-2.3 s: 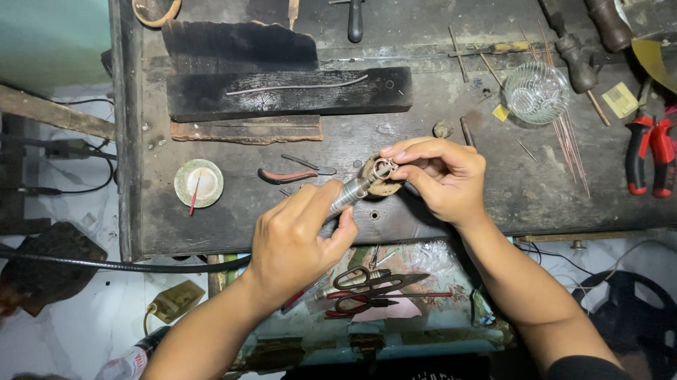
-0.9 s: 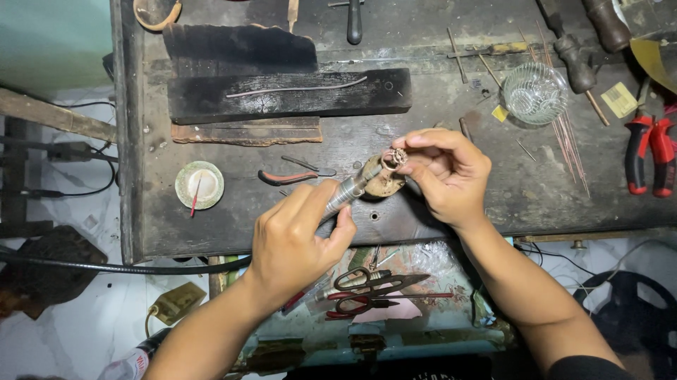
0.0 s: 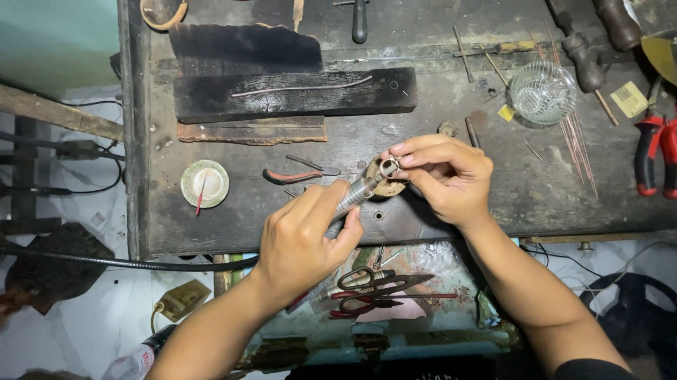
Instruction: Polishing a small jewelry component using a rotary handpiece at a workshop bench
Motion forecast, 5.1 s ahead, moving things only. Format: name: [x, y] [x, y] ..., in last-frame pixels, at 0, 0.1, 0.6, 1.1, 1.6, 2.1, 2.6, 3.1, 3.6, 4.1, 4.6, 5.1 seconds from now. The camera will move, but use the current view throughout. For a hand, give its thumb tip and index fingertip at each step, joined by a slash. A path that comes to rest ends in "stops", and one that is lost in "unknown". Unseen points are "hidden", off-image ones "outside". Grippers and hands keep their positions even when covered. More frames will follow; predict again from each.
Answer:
silver rotary handpiece: [352, 196] [352, 196] [349, 196] [348, 195] [345, 194] [349, 197] [343, 192] [346, 195] [338, 190] [348, 192] stops
left hand: [353, 210]/[349, 189] [352, 209]/[350, 189] [349, 207]/[346, 186] [350, 206]/[346, 187] [344, 206]/[341, 189] [350, 209]/[347, 192] [342, 203]/[338, 186] [346, 206]/[341, 190] [339, 204]/[336, 188] [350, 205]/[344, 188] stops
right hand: [395, 167]/[405, 165] [395, 168]/[405, 165] [398, 166]/[405, 163] [395, 167]/[403, 163] [397, 166]/[403, 162] [396, 168]/[404, 162] [395, 168]/[402, 163] [399, 164]/[402, 149] [404, 161]/[406, 145] [401, 166]/[402, 152] stops

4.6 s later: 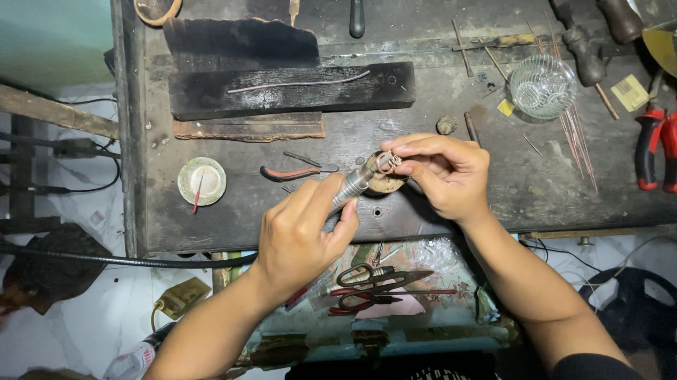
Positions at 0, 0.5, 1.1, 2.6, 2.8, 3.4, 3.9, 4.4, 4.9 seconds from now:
silver rotary handpiece: [349, 188] [349, 186] [346, 187] [346, 191] [344, 191] [334, 189] [350, 200] [347, 198] [344, 192]
small ornate metal ring: [387, 161] [389, 161] [397, 156] [400, 161] [399, 162] [396, 159] [401, 166] stops
left hand: [351, 199]/[344, 181] [350, 200]/[344, 182] [347, 200]/[341, 183] [345, 204]/[342, 186] [345, 203]/[341, 185] [336, 200]/[334, 184] [353, 211]/[348, 194] [347, 210]/[344, 194] [344, 206]/[340, 191]
right hand: [395, 163]/[398, 152] [396, 163]/[396, 151] [404, 159]/[408, 138] [406, 161]/[401, 147] [407, 161]/[401, 149] [410, 162]/[404, 150] [401, 168]/[403, 155] stops

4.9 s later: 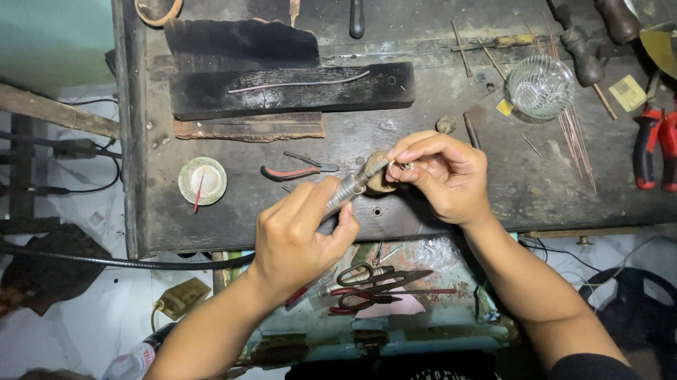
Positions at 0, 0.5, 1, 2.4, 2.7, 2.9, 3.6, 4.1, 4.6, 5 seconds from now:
silver rotary handpiece: [345, 191] [349, 196] [348, 193] [339, 151] [336, 129] [346, 151] [341, 159] [337, 155] [346, 162] [341, 158]
small ornate metal ring: [401, 168] [402, 167] [400, 165] [389, 129] [385, 113] [389, 126] [387, 129] [384, 130] [383, 144] [382, 141]
left hand: [345, 205]/[340, 190] [350, 209]/[344, 192] [348, 205]/[343, 190] [352, 164]/[335, 139] [355, 144]/[330, 120] [364, 162]/[343, 141] [357, 169]/[337, 148] [351, 164]/[331, 143] [360, 174]/[342, 154] [355, 169]/[337, 154]
right hand: [401, 169]/[401, 160] [401, 168]/[402, 158] [400, 169]/[403, 158] [388, 137]/[396, 116] [383, 120]/[391, 97] [386, 134]/[392, 112] [389, 135]/[391, 117] [383, 135]/[384, 127] [380, 139]/[382, 140] [382, 140]/[384, 141]

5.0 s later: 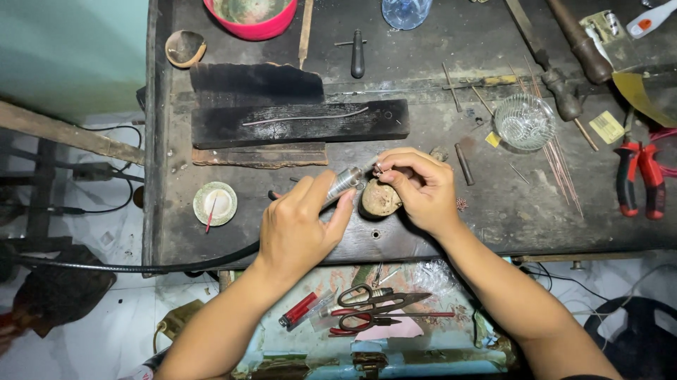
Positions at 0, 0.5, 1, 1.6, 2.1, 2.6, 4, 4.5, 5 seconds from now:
left hand: [352, 195]/[336, 181] [350, 194]/[336, 177] [358, 202]/[343, 186] [349, 199]/[334, 185] [350, 198]/[334, 184] [351, 201]/[335, 194] [351, 203]/[337, 188] [340, 191]/[327, 169] [349, 198]/[335, 178]
right hand: [378, 169]/[380, 170] [379, 168]/[377, 160] [377, 170]/[376, 166] [376, 172]/[377, 169] [378, 171]/[377, 169] [377, 171]/[379, 171] [377, 172]/[378, 168] [383, 173]/[391, 154] [387, 170]/[391, 153]

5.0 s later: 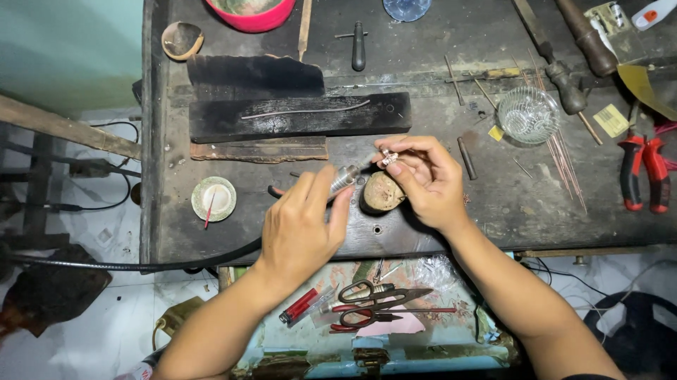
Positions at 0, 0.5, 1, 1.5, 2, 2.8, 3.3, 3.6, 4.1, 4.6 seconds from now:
left hand: [351, 192]/[336, 171] [366, 196]/[334, 199] stops
right hand: [389, 164]/[393, 146] [388, 167]/[387, 153] [385, 169]/[386, 156] stops

